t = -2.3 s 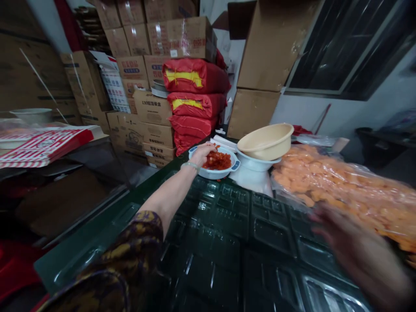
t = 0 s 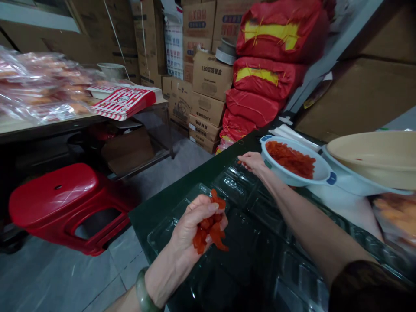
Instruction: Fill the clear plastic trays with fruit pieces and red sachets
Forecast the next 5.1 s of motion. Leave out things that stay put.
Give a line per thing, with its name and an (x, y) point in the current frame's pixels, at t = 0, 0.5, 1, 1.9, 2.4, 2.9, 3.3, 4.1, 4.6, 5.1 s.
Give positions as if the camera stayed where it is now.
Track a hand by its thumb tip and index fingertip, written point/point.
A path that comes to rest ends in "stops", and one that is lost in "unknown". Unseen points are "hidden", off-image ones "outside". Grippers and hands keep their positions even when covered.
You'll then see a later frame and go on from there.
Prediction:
handful of red-orange fruit pieces: (211, 228) (213, 236) (209, 239) (207, 244) (168, 257) (145, 280) (138, 287) (135, 295) (140, 308) (144, 307)
small handful of red-orange fruit pieces: (243, 163) (249, 164) (251, 166) (255, 170) (226, 185) hidden hidden (219, 196) hidden hidden
left hand: (217, 206)/(207, 210) (221, 213)/(209, 214) (216, 216)/(204, 223) (213, 223)/(202, 227) (175, 230)/(164, 237) (154, 248)/(146, 251) (147, 253)/(138, 260) (144, 262)/(135, 268) (150, 270)/(143, 272) (153, 273)/(144, 276)
right hand: (238, 158)/(242, 160) (244, 158)/(248, 163) (240, 153)/(246, 159) (255, 169)/(254, 168) (215, 191)/(216, 192) (206, 186)/(205, 186) (193, 196)/(196, 195) (216, 198)/(213, 192) (219, 192)/(215, 192) (220, 205)/(220, 205)

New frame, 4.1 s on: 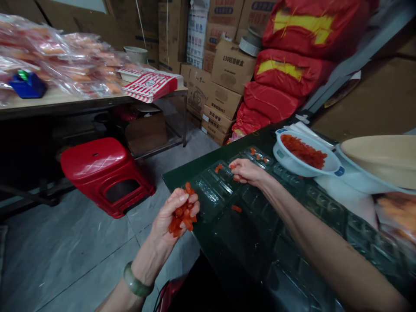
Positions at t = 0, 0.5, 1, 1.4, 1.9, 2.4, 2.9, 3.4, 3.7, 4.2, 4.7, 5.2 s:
handful of red-orange fruit pieces: (183, 215) (187, 221) (189, 222) (194, 223) (205, 227) (204, 229) (202, 231) (198, 234) stops
small handful of red-orange fruit pieces: (235, 172) hidden hidden hidden (262, 186) (258, 190) (259, 184) hidden hidden hidden hidden hidden
left hand: (188, 197)/(180, 201) (193, 201)/(187, 204) (195, 203)/(186, 207) (198, 204)/(190, 206) (211, 209)/(201, 209) (209, 210)/(199, 212) (207, 211)/(197, 213) (203, 215)/(194, 215) (205, 215)/(194, 216) (205, 216)/(194, 215) (201, 217)/(192, 218) (199, 217)/(190, 217)
right hand: (232, 173)/(230, 168) (235, 169)/(231, 169) (235, 181)/(234, 181) (234, 176)/(238, 170) (266, 175)/(268, 173) (274, 171)/(268, 176) (261, 180)/(268, 175) (244, 197)/(250, 195) (249, 194)/(251, 196) (260, 203)/(268, 204) (265, 199)/(266, 204) (243, 206)/(240, 204)

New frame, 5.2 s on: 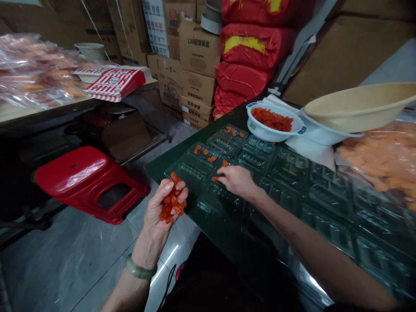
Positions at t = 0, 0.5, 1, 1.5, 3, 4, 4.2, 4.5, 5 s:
handful of red-orange fruit pieces: (172, 202) (182, 203) (211, 201) (211, 201) (263, 229) (263, 219) (263, 213) (269, 210) (270, 198)
red-orange fruit piece: (215, 179) (233, 171) stops
red-orange fruit piece: hidden hidden (269, 176) (263, 185) stops
red-orange fruit piece: hidden hidden hidden hidden (277, 206) (286, 197) stops
left hand: (173, 187)/(167, 190) (184, 187)/(176, 189) (214, 185)/(205, 187) (216, 184)/(207, 186) (276, 210)/(268, 214) (272, 198)/(264, 198) (267, 191)/(260, 192) (285, 208)/(288, 207) (286, 192)/(285, 190)
right hand: (221, 177)/(219, 176) (245, 172)/(245, 175) (272, 177)/(272, 171) (274, 174)/(270, 176) (280, 208)/(270, 208) (293, 193)/(293, 184) (291, 195)/(274, 193) (275, 194)/(270, 194) (259, 195)/(262, 201)

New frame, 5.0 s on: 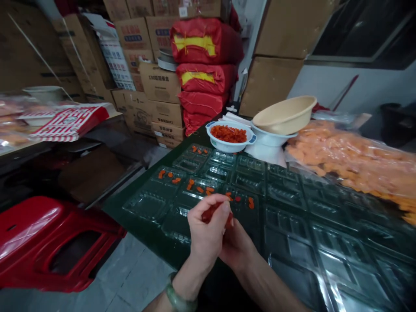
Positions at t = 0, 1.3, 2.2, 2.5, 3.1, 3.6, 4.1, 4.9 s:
handful of red-orange fruit pieces: (214, 213) (184, 205) (179, 204) (175, 205) (177, 211) (176, 208) (178, 208) (176, 211)
left hand: (226, 204)/(226, 202) (184, 192)/(188, 194) (182, 191)/(184, 196) (178, 194)/(180, 193) (180, 198)/(180, 198) (181, 196)/(180, 198) (182, 196)/(181, 199) (179, 199)/(178, 200)
right hand: (214, 211)/(217, 216) (218, 150)/(218, 153) (206, 150)/(205, 152) (212, 148)/(211, 153) (221, 153)/(220, 153) (220, 147)/(218, 150) (221, 145)/(220, 147) (227, 153)/(227, 149)

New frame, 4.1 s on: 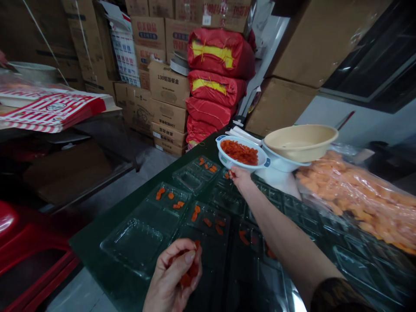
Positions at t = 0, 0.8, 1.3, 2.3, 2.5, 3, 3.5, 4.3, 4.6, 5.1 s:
handful of red-orange fruit pieces: (190, 270) (186, 274) (189, 273) (191, 270) (191, 270) (190, 271) (190, 270) (201, 274) (202, 275) (208, 274)
left hand: (198, 250)/(193, 249) (193, 254)/(188, 249) (197, 254)/(192, 252) (199, 254)/(194, 251) (199, 253)/(194, 250) (196, 253)/(192, 250) (197, 252)/(192, 248) (209, 256)/(202, 251) (212, 260)/(205, 251) (217, 259)/(210, 250)
right hand: (233, 164)/(231, 166) (240, 175)/(241, 171) (239, 172)/(241, 175) (244, 178)/(247, 180) (241, 176)/(248, 180) (240, 175)/(242, 178) (243, 177)/(245, 179) (256, 179)/(260, 184) (262, 183)/(261, 186) (272, 180)/(268, 176)

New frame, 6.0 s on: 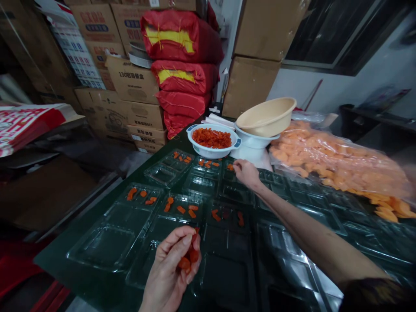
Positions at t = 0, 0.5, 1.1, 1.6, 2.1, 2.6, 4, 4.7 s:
handful of red-orange fruit pieces: (188, 257) (192, 252) (197, 241) (206, 243) (207, 241) (227, 250) (226, 215) (272, 197)
left hand: (195, 235)/(193, 234) (200, 233)/(198, 231) (212, 225)/(206, 224) (220, 229)/(215, 227) (213, 227)/(211, 215) (228, 225)/(228, 231) (238, 209)/(234, 202) (283, 197)/(283, 189)
right hand: (236, 165)/(235, 166) (234, 172)/(234, 175) (221, 173)/(216, 175) (232, 223)/(226, 216) (230, 175)/(226, 172) (229, 239)/(231, 241) (232, 196)/(220, 204) unknown

